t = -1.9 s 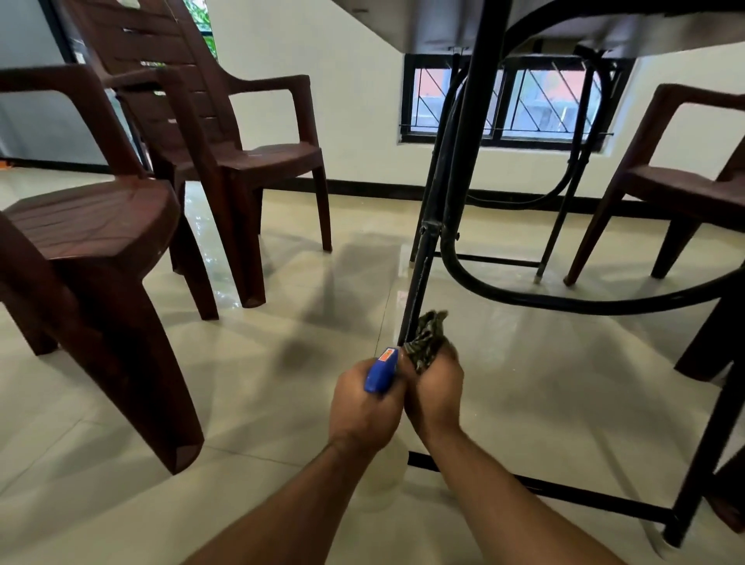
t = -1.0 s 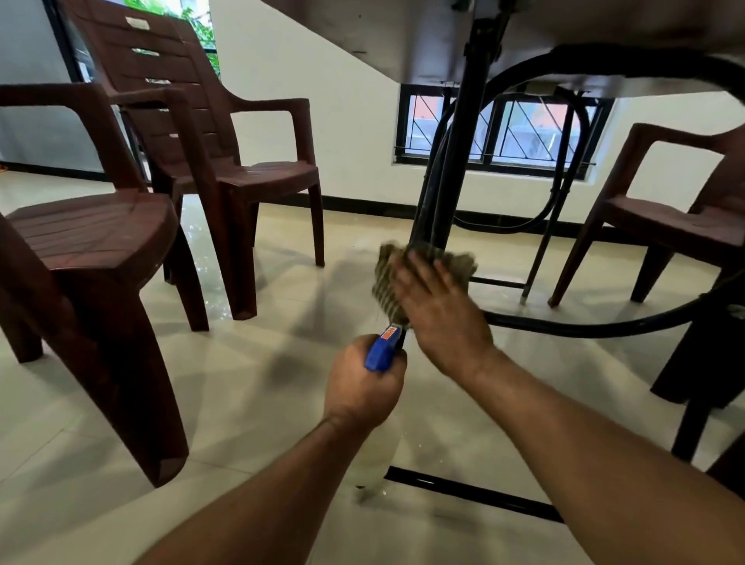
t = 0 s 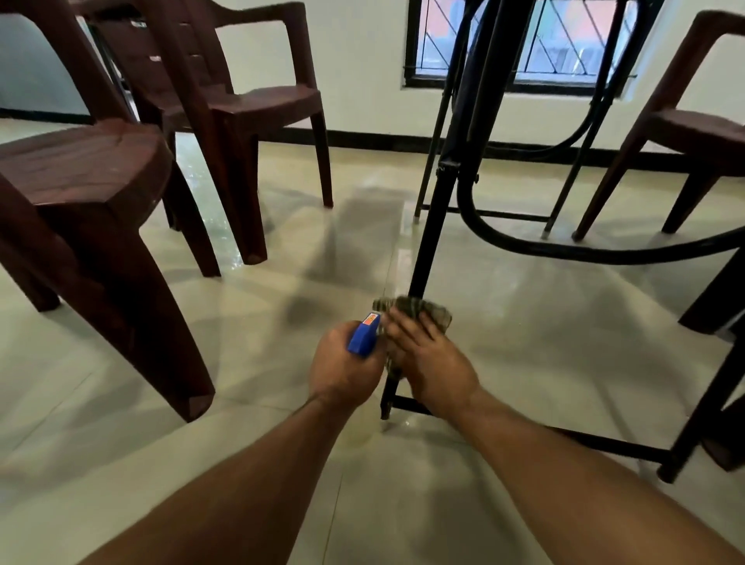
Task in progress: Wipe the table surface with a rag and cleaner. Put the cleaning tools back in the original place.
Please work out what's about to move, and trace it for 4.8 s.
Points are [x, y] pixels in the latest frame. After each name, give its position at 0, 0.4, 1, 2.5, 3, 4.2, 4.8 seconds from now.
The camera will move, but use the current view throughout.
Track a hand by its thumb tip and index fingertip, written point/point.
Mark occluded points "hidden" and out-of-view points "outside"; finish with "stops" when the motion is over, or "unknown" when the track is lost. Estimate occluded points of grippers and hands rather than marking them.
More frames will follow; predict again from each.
spray bottle with blue nozzle: [363, 347] [357, 372] [361, 381] hidden hidden hidden hidden
green checked rag: [413, 320] [392, 420] [438, 444] hidden hidden hidden hidden
left hand: [386, 334]/[373, 349] [377, 358]/[371, 364] [382, 376]/[376, 380] unknown
right hand: [409, 365]/[382, 323] [383, 458]/[373, 423] [437, 474]/[417, 435] unknown

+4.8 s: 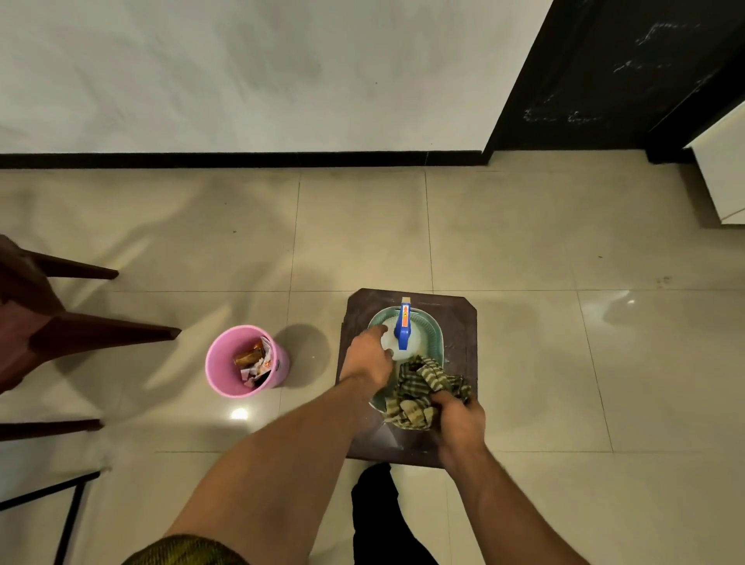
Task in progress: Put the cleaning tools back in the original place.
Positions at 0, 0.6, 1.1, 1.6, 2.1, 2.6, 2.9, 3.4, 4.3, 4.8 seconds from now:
green checked rag: [424, 393] [403, 427] [405, 433] [392, 456] [398, 458] [362, 477] [325, 518] outside outside [407, 541]
left hand: [385, 350]/[386, 332] [390, 396]/[384, 404] [364, 411]/[362, 417] [407, 436]/[392, 444] [381, 418]/[386, 435] [292, 453]/[305, 450] [228, 459]/[243, 453] [308, 533]/[302, 493] [413, 564]/[396, 492] [441, 512]/[440, 507]
right hand: [428, 398]/[433, 387] [425, 451]/[404, 420] [424, 428]/[421, 428] [399, 447]/[388, 438] [421, 460]/[408, 454] [415, 469]/[405, 466] [430, 490]/[431, 502] [335, 534]/[320, 539] [460, 532]/[456, 531] [482, 524]/[485, 551]

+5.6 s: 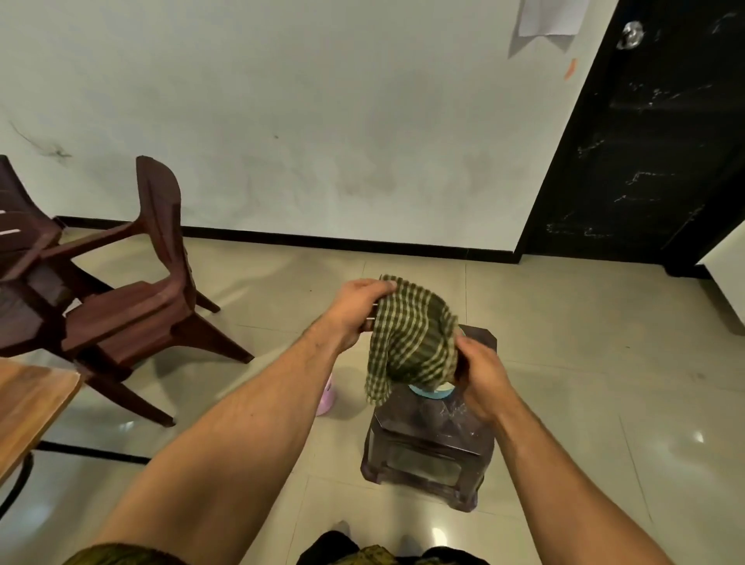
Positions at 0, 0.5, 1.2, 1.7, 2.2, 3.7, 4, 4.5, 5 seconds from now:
green checked rag: [411, 338] [430, 413] [424, 417] [420, 403] [421, 415] [436, 373] [433, 383] [422, 382] [422, 382]
left hand: [397, 284]/[400, 296] [398, 377]/[405, 382] [393, 430]/[396, 399] [393, 397]/[367, 403] [403, 400]/[417, 402] [411, 371]/[410, 366] [406, 381]/[406, 377] [404, 380]/[398, 363] [277, 460]/[261, 429]
right hand: [450, 337]/[436, 339] [500, 387]/[453, 405] [444, 435]/[450, 396] [447, 398]/[443, 391] [469, 405]/[472, 414] [446, 376]/[460, 367] [447, 389]/[456, 386] [430, 376]/[438, 358] [308, 450]/[316, 420]

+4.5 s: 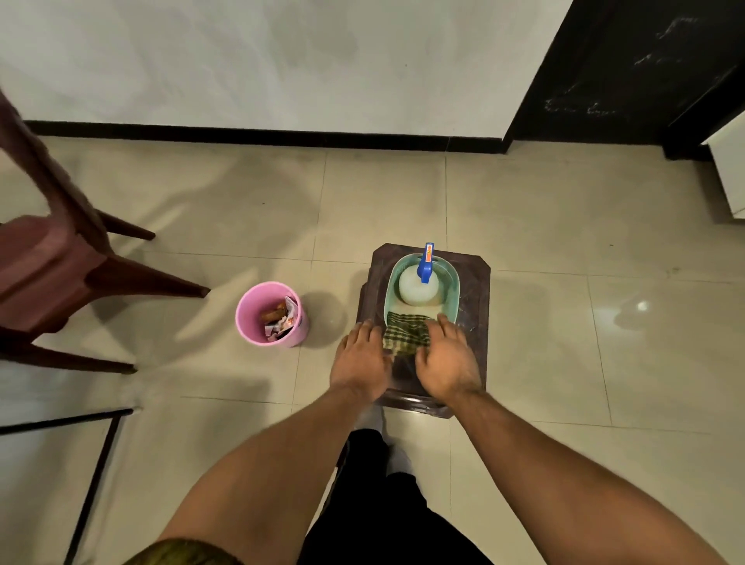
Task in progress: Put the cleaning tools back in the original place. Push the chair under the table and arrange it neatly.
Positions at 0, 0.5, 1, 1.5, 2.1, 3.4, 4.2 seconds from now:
left hand: [388, 350]/[379, 325] [235, 500]/[208, 458] outside outside unknown
right hand: [421, 346]/[430, 318] [274, 484]/[280, 435] outside outside unknown

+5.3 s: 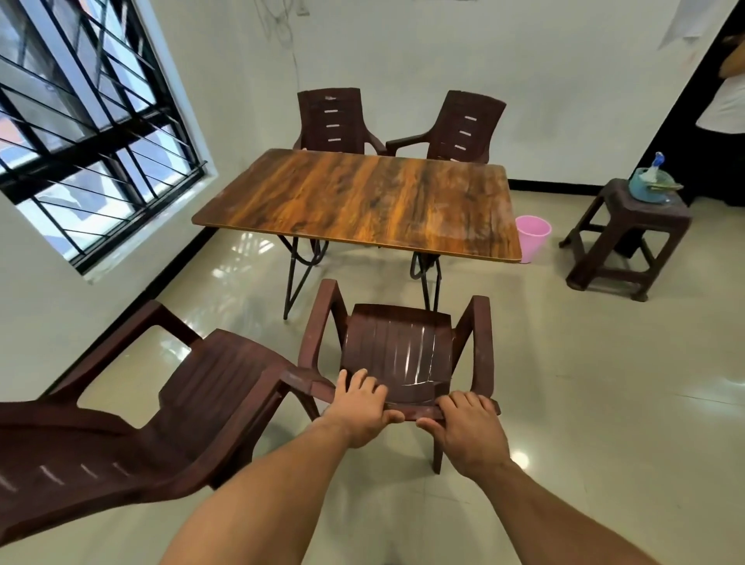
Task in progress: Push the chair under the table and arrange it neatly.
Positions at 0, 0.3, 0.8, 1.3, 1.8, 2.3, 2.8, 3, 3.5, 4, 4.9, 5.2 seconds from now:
maroon plastic armchair: [396, 359] [399, 349] [399, 349] [404, 341] [403, 338] [403, 338] [405, 339] [407, 335] [410, 327] [415, 337] stops
maroon plastic armchair: [163, 425] [163, 425] [163, 425] [163, 425] [163, 425] [163, 425] [163, 425] [163, 425] [163, 425] [163, 425] [203, 386] [228, 351]
left hand: [402, 408]/[381, 389] [407, 388]/[387, 374] [402, 385]/[382, 381] [412, 370]/[397, 368] [416, 376]/[398, 362] [372, 373]/[392, 362] [372, 370]/[397, 358] [375, 364]/[401, 354] [385, 369]/[399, 335] [191, 420]/[199, 380] [9, 448]/[12, 460] [98, 406]/[105, 394]
right hand: [420, 414]/[437, 408] [424, 392]/[439, 386] [423, 392]/[439, 393] [431, 376]/[446, 371] [432, 371]/[445, 362] [438, 377]/[445, 365] [443, 373]/[446, 369] [456, 369]/[451, 361] [438, 366]/[444, 330] [200, 422]/[230, 387] [8, 484]/[52, 457] [118, 402]/[143, 390]

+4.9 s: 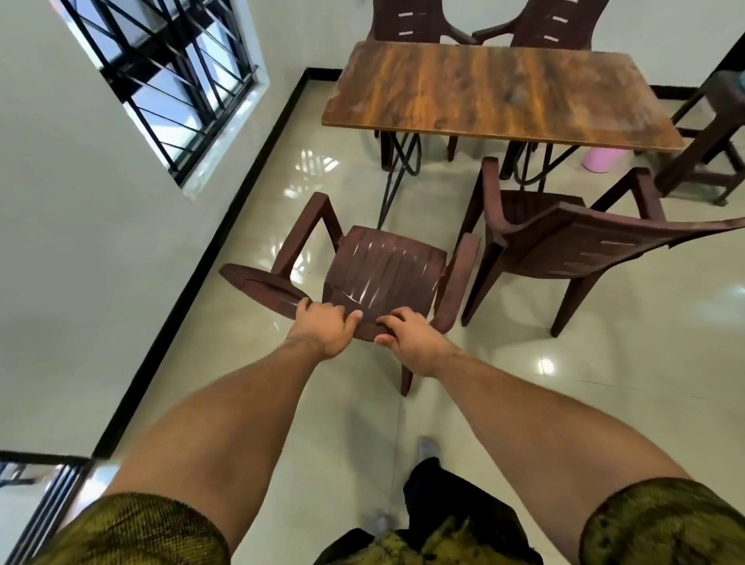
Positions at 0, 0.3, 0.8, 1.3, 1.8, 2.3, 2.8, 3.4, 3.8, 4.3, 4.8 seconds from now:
maroon plastic armchair: [372, 285] [384, 254] [395, 222] [397, 213] [396, 213] [401, 214] [400, 215] [393, 215] stops
left hand: [358, 310]/[340, 325] [403, 277]/[388, 271] [417, 222]/[415, 217] [415, 211]/[415, 202] [472, 203]/[457, 205] [463, 203]/[461, 204] [458, 205]/[463, 206] [457, 191]/[438, 185] [352, 171]/[340, 168] [309, 139]/[306, 140] [297, 106]/[303, 101]
right hand: [376, 335]/[381, 319] [422, 273]/[422, 266] [446, 215]/[445, 211] [459, 201]/[461, 193] [587, 214]/[572, 210] [584, 221]/[573, 221] [583, 222]/[571, 220] [488, 186]/[496, 173] [361, 170]/[371, 164] [316, 138]/[330, 137] [308, 105]/[323, 107]

